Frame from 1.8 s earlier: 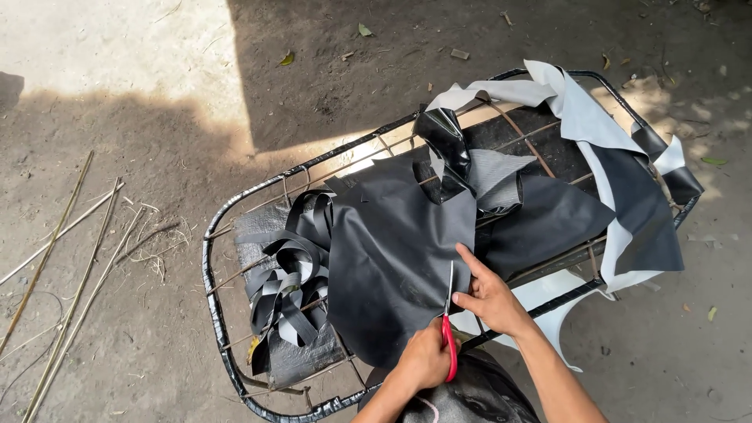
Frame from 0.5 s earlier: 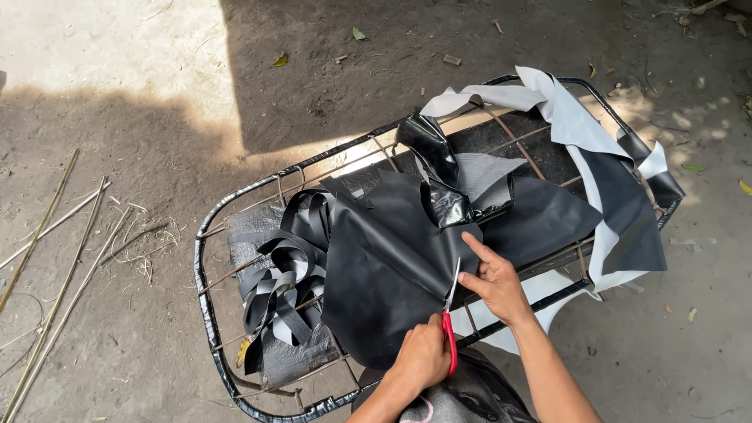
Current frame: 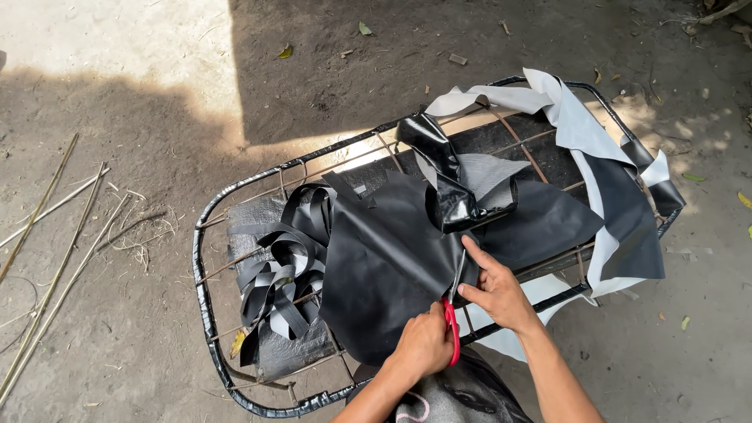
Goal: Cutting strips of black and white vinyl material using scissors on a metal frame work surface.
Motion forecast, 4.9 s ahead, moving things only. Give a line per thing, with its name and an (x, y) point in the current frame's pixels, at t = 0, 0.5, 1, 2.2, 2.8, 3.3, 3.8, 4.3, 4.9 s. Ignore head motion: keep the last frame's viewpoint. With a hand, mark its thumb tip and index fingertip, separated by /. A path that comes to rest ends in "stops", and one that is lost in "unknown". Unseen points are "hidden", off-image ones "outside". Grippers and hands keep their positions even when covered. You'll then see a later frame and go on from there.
red-handled scissors: (450, 305) (459, 301) (468, 297) (258, 287) (365, 351) (382, 413) outside outside outside
large matte black vinyl sheet: (388, 266) (391, 265) (391, 265) (386, 275) (386, 275) (386, 275) (397, 291) (404, 295) (407, 309)
vinyl strip with white backing: hidden hidden hidden (309, 316) (289, 309) stops
left hand: (447, 330)/(442, 324) (457, 327)/(455, 319) (474, 315)/(465, 314) (289, 294)/(264, 280) (379, 363)/(376, 367) outside outside outside outside
right hand: (461, 287)/(467, 237) (469, 280)/(478, 234) (475, 291)/(488, 241) (448, 281)/(465, 246) (480, 286)/(481, 276) (421, 375)/(446, 347) (434, 399)/(429, 364) (435, 412)/(436, 368) (441, 418)/(437, 371)

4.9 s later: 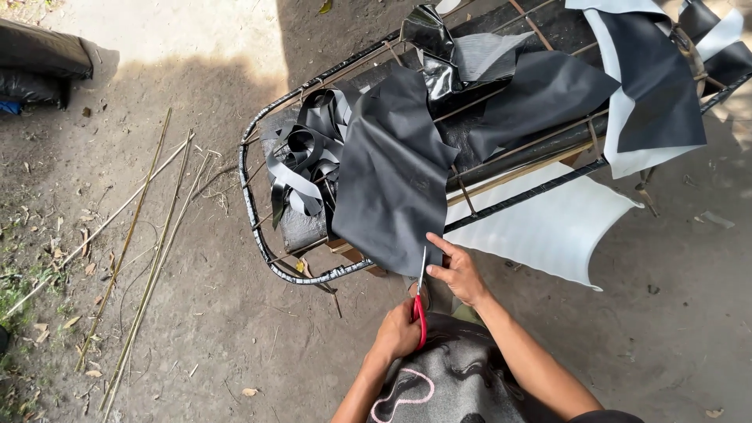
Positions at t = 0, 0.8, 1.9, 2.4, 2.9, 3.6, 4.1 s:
red-handled scissors: (418, 300) (421, 301) (418, 291) (417, 282) (415, 279) (417, 271) (421, 271)
large matte black vinyl sheet: (392, 174) (395, 181) (387, 191) (384, 187) (381, 190) (382, 197) (384, 204)
left hand: (421, 318)/(420, 321) (421, 317)/(420, 306) (417, 309)/(415, 312) (425, 298)/(416, 300) (420, 295)/(414, 295) stops
right hand: (426, 271)/(427, 236) (429, 266)/(430, 231) (424, 259)/(421, 225) (426, 254)/(424, 219) (420, 252)/(416, 217) (423, 248)/(423, 211) (426, 247)/(425, 209)

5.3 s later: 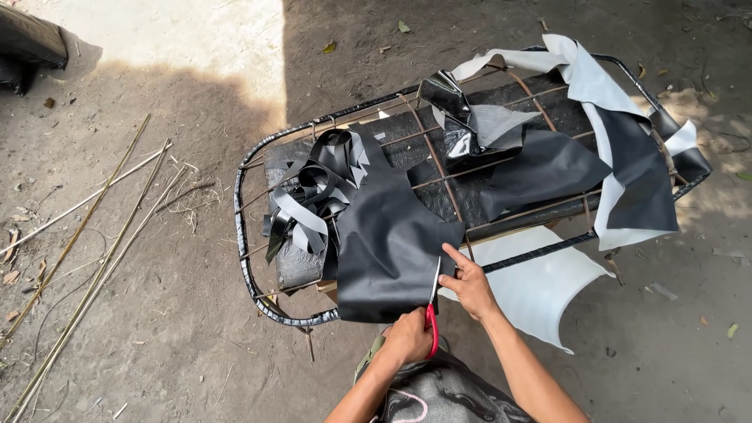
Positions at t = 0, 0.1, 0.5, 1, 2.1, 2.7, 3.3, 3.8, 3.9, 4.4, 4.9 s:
red-handled scissors: (431, 308) (430, 301) (431, 296) (438, 285) (442, 246) (415, 207) (290, 257) (277, 307) (278, 308) (334, 292) (383, 297)
large matte black vinyl sheet: (390, 247) (390, 244) (389, 244) (392, 241) (389, 217) (377, 208) (401, 222) (397, 229) (397, 221) (390, 200) (397, 202)
left hand: (429, 327)/(429, 326) (431, 321)/(426, 320) (434, 313)/(429, 318) (437, 303)/(435, 307) (444, 261)/(439, 264) (415, 228)/(421, 216) (301, 242)/(289, 242) (296, 287)/(277, 293) (297, 288)/(278, 294) (350, 284)/(349, 288) (395, 308)/(392, 297)
right hand: (438, 281)/(442, 245) (437, 283)/(441, 244) (438, 285)/(445, 241) (448, 267)/(457, 231) (445, 248)/(460, 206) (444, 219)/(456, 189) (430, 225)/(432, 201) (423, 202)/(419, 196) (417, 178)/(414, 170) (436, 220)/(435, 213) (446, 281)/(450, 262)

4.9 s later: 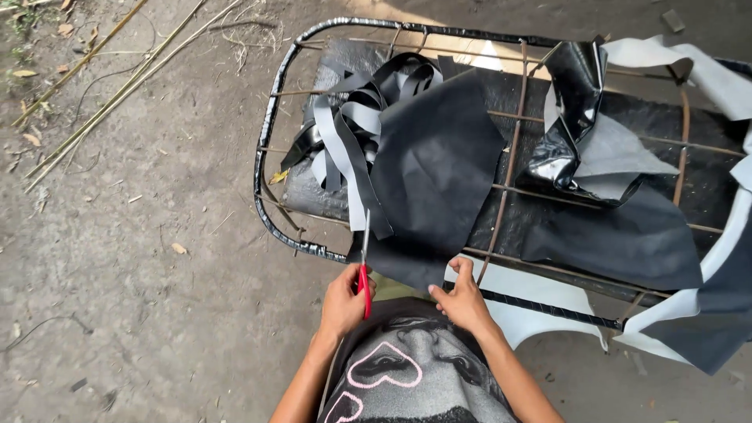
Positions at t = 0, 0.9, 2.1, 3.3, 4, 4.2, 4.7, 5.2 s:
red-handled scissors: (363, 270) (356, 354) (378, 355) (386, 346) (392, 337) (395, 331) (396, 334) (401, 324)
large matte black vinyl sheet: (432, 179) (423, 198) (411, 223) (416, 221) (420, 218) (419, 217) (417, 224) (415, 225)
left hand: (368, 289)/(372, 275) (354, 380)/(359, 364) (370, 375)/(371, 369) (381, 366)/(380, 364) (384, 355)/(386, 359) (384, 354)/(388, 347) (393, 353)/(390, 351) (415, 349)/(398, 339)
right hand: (433, 286)/(449, 269) (413, 310)/(410, 298) (401, 326)/(419, 289) (411, 314)/(426, 278) (414, 310)/(433, 275) (409, 313)/(438, 272) (418, 307)/(436, 272) (414, 316)/(437, 272)

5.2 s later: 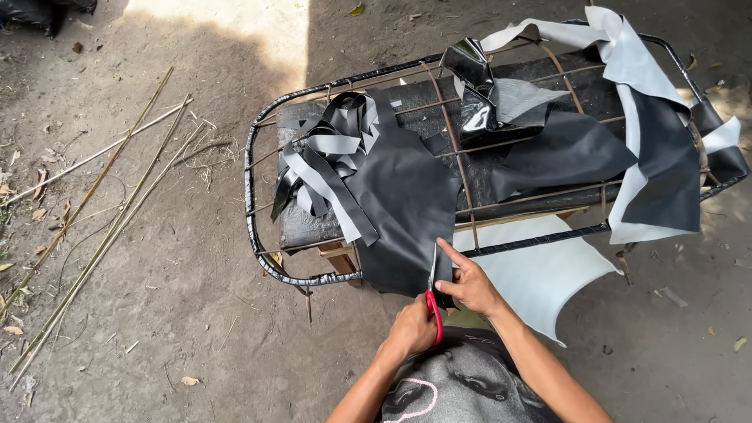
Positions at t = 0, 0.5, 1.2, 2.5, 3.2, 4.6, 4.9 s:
red-handled scissors: (430, 296) (436, 294) (440, 278) (453, 248) (462, 212) (456, 198) (454, 198)
large matte black vinyl sheet: (405, 209) (410, 208) (411, 206) (414, 200) (418, 188) (408, 177) (408, 177)
left hand: (452, 309)/(433, 314) (439, 309)/(437, 315) (450, 293)/(441, 301) (466, 260)/(462, 265) (473, 223)/(469, 226) (457, 213)/(450, 210) (449, 214)/(451, 207)
right hand: (438, 285)/(440, 240) (443, 275)/(448, 230) (448, 260)/(453, 218) (461, 223)/(457, 193) (473, 204)/(464, 165) (480, 167)/(480, 126) (478, 161)/(475, 119)

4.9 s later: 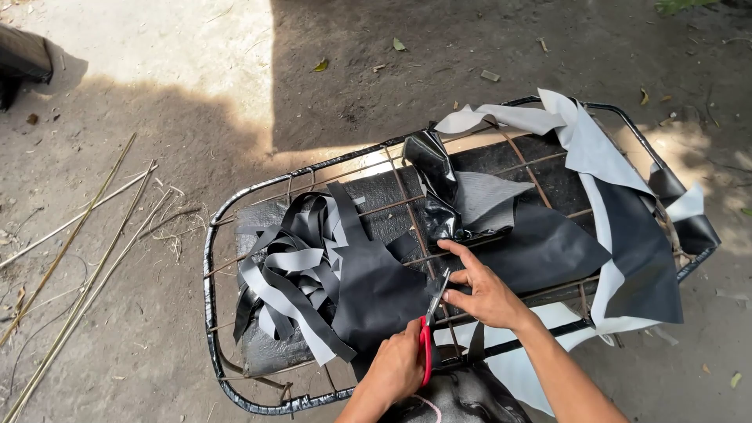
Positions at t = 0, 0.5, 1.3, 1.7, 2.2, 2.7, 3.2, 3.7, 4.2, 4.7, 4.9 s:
red-handled scissors: (425, 324) (420, 324) (394, 308) (242, 257) (314, 316) (335, 312) (349, 355) (369, 367) (403, 420) outside outside
large matte black vinyl sheet: (376, 296) (376, 296) (376, 296) (376, 296) (376, 296) (384, 313) (371, 281) (371, 281) (381, 284) (380, 290) (381, 301)
vinyl strip with white backing: (455, 317) (446, 316) (446, 351) (308, 268) (296, 250) stops
left hand: (422, 347)/(424, 334) (420, 345)/(417, 334) (419, 329)/(408, 316) (269, 280)/(249, 265) (327, 325)/(316, 311) (348, 331)/(336, 311) (369, 367)/(354, 363) (387, 389)/(367, 388) outside/(410, 420) outside outside
right hand: (446, 295)/(438, 244) (432, 304)/(418, 242) (433, 288)/(429, 251) (413, 297)/(417, 267) (393, 276)/(400, 244) (393, 266)/(393, 265) (388, 234)/(392, 206) (434, 364)/(442, 352) (424, 372)/(440, 329) (436, 370)/(425, 355) (434, 386)/(424, 362)

